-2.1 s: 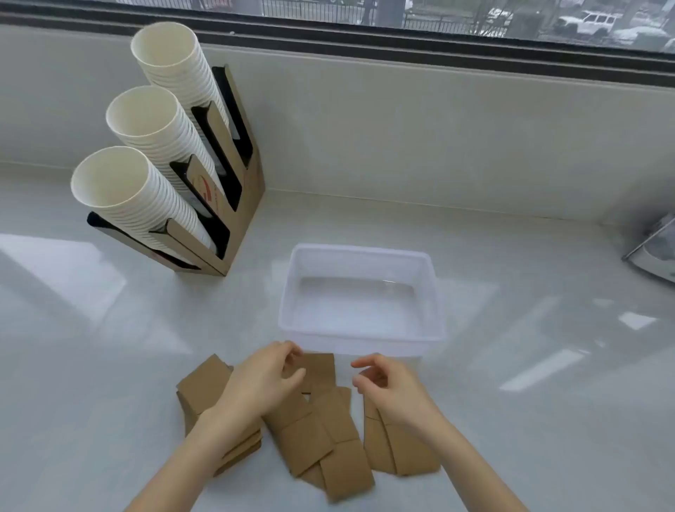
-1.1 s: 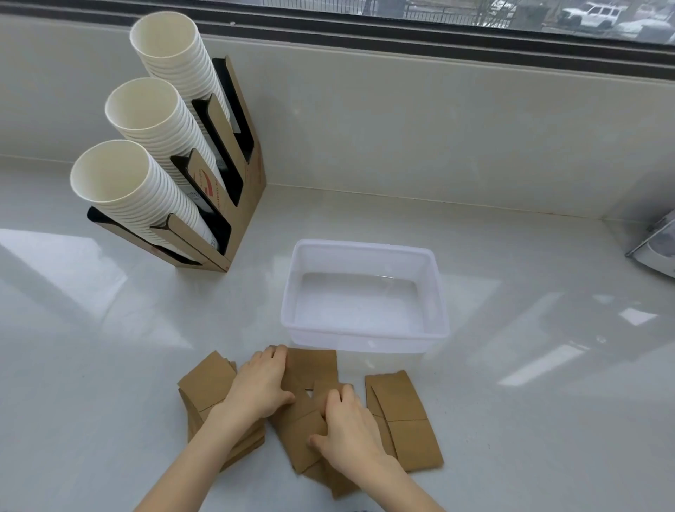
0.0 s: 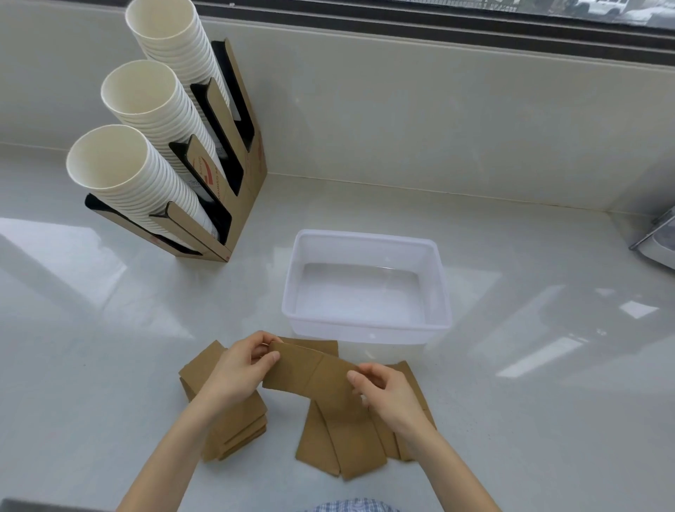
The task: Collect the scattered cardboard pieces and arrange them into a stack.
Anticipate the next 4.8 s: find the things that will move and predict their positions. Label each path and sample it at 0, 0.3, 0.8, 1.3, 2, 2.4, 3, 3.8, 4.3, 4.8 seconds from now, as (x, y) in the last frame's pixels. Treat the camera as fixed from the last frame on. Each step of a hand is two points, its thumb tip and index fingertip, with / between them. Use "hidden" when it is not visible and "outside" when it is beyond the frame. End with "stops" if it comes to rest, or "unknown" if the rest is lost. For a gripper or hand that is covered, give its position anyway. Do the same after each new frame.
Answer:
brown cardboard sleeve: (311, 373) (293, 361) (291, 355) (302, 360) hidden hidden hidden hidden hidden hidden
brown cardboard sleeve: (352, 431) (345, 418) (356, 409) (342, 375) (334, 376) (331, 370) (328, 372) hidden hidden hidden
brown cardboard sleeve: (415, 398) (415, 398) (415, 398) (415, 398) (415, 398) (413, 407) (409, 387) (368, 383) (360, 387) (335, 375)
brown cardboard sleeve: (387, 440) (387, 440) (387, 440) (387, 440) (387, 440) (387, 440) (387, 440) (387, 440) (387, 440) (395, 417)
left hand: (276, 347)/(284, 344) (262, 341)/(268, 338) (254, 332)/(262, 329) (293, 338)/(304, 337) (307, 357)/(314, 348) (300, 352)/(304, 342) (300, 354)/(305, 344) (311, 355)/(328, 349) (328, 361)/(332, 351) (299, 348)/(298, 334)
right hand: (346, 371)/(344, 368) (330, 415)/(353, 376) (357, 389)/(356, 376) (348, 357)/(342, 347) (378, 350)/(372, 343) (396, 396)/(429, 380) (405, 356)/(399, 347) (356, 352)/(347, 341) (341, 355)/(337, 344) (381, 390)/(416, 376)

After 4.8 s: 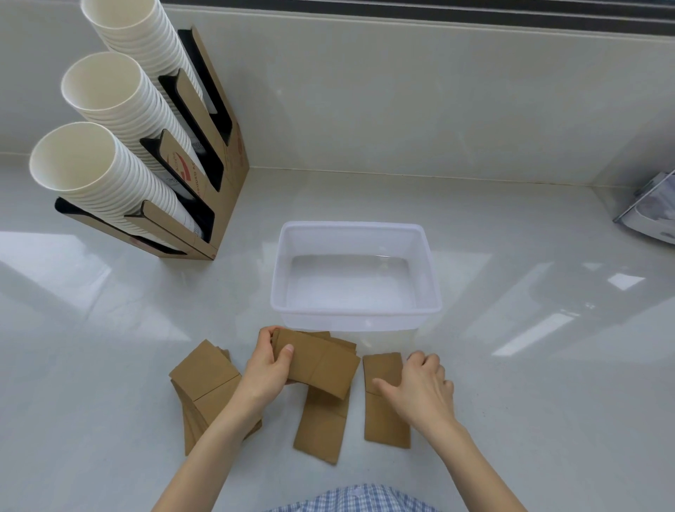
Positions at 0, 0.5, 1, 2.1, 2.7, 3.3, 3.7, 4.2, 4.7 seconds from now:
brown cardboard sleeve: (385, 401) (381, 388) (367, 378) (304, 356) (276, 350) (292, 353) hidden hidden hidden
brown cardboard sleeve: (323, 422) (323, 422) (323, 422) (323, 422) (322, 410) (380, 383) (336, 367) (328, 364) (299, 353)
left hand: (289, 340)/(288, 326) (287, 341)/(287, 328) (295, 347)/(299, 334) (284, 341)/(282, 326) (259, 336)/(256, 322) (273, 338)/(270, 323) (303, 340)/(309, 329) (321, 351)/(319, 330) (277, 343)/(273, 325)
right hand: (375, 376)/(409, 360) (385, 374)/(400, 349) (373, 351)/(359, 336) (358, 348)/(351, 335) (327, 391)/(343, 358) (365, 344)/(368, 335) (327, 335)/(320, 329) (316, 334)/(308, 326) (334, 324)/(323, 323)

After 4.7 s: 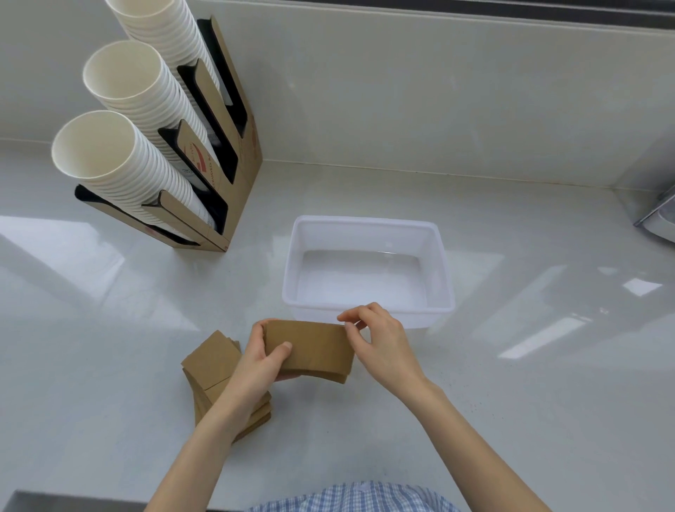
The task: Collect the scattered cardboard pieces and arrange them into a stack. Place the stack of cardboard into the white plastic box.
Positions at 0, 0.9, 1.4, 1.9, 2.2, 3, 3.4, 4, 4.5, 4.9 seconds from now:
brown cardboard sleeve: (311, 347) (261, 339) (259, 338) (269, 337) (286, 337) hidden hidden hidden hidden hidden
brown cardboard sleeve: (304, 342) (313, 350) (323, 354) (369, 343) (381, 315) (345, 337) (340, 343) (365, 358) (369, 366) (368, 369)
left hand: (288, 337)/(284, 318) (237, 333)/(233, 317) (235, 332)/(230, 316) (247, 329)/(239, 313) (263, 328)/(256, 310) (298, 330)/(315, 328) (310, 328)/(313, 321) (329, 352)/(333, 334) (324, 364)/(333, 336) (322, 368)/(331, 347)
right hand: (346, 320)/(335, 318) (329, 362)/(335, 334) (347, 362)/(349, 342) (397, 322)/(386, 318) (408, 299)/(405, 291) (372, 343)/(375, 346) (378, 350)/(359, 341) (385, 359)/(389, 339) (388, 372)/(387, 342) (393, 375)/(389, 352)

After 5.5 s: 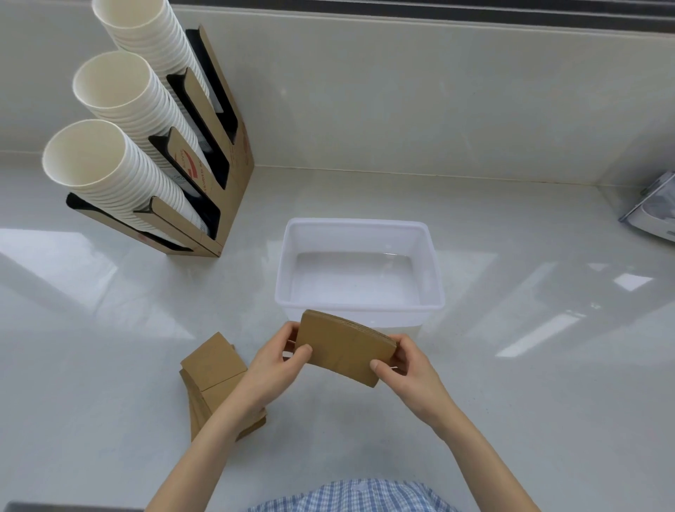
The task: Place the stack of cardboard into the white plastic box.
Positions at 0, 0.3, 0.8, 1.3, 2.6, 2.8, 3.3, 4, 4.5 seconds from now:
brown cardboard sleeve: (343, 348) (311, 357) (234, 356) (227, 367) hidden hidden hidden hidden hidden
stack of brown cardboard sleeves: (219, 383) (219, 383) (219, 383) (219, 383) (299, 370) (303, 371) (302, 378) (300, 386) (301, 401)
left hand: (309, 339)/(318, 336) (281, 336)/(290, 334) (212, 327)/(219, 315) (180, 334)/(171, 322) (288, 366)/(277, 368) (294, 366)/(263, 358) (305, 356)/(290, 345) (301, 378)/(286, 355) (294, 406)/(285, 360)
right hand: (368, 361)/(370, 344) (332, 371)/(337, 351) (247, 354)/(256, 348) (226, 354)/(236, 345) (309, 346)/(310, 331) (311, 348)/(312, 333) (310, 359)/(332, 331) (306, 414)/(327, 388) (306, 436)/(331, 385)

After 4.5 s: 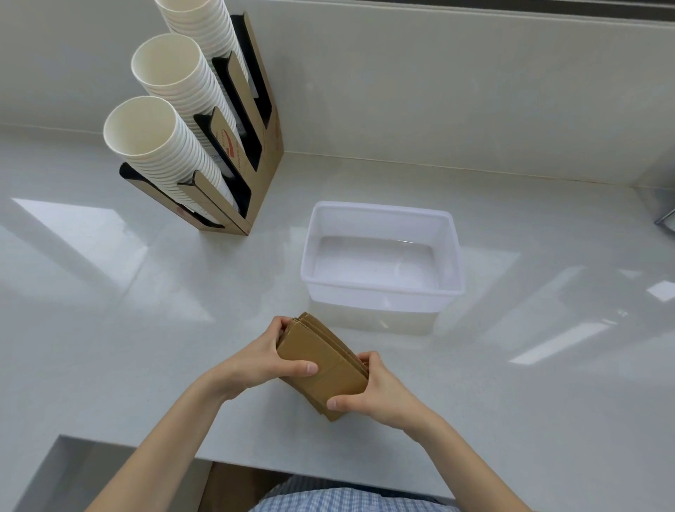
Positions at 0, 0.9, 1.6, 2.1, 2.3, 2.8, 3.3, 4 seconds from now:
stack of brown cardboard sleeves: (323, 365) (361, 339) (367, 340) (368, 341) (368, 344) (368, 337) (375, 334) (372, 270)
left hand: (316, 370)/(308, 331) (350, 372)/(344, 307) (355, 373)/(343, 304) (360, 366)/(348, 314) (348, 370)/(345, 317) (355, 365)/(351, 316) (357, 359)/(353, 307) (354, 277)/(356, 258)
right hand: (325, 401)/(349, 359) (365, 371)/(407, 295) (377, 371)/(413, 309) (375, 368)/(403, 312) (384, 373)/(400, 314) (386, 364)/(393, 313) (401, 363)/(398, 317) (394, 289)/(393, 272)

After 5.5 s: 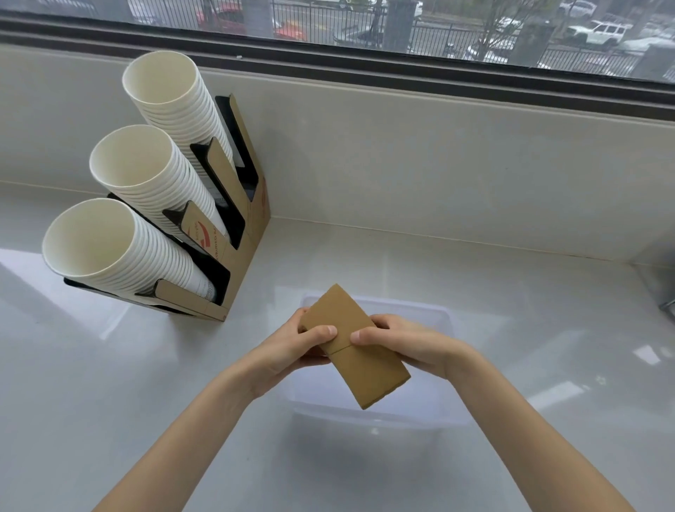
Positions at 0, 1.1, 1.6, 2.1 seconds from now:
stack of brown cardboard sleeves: (352, 346) (316, 356) stops
left hand: (343, 331)/(335, 314) (291, 328)/(291, 316) stops
right hand: (349, 337)/(345, 333) (317, 343)/(320, 354) (318, 331)/(316, 344) (317, 328)/(340, 334)

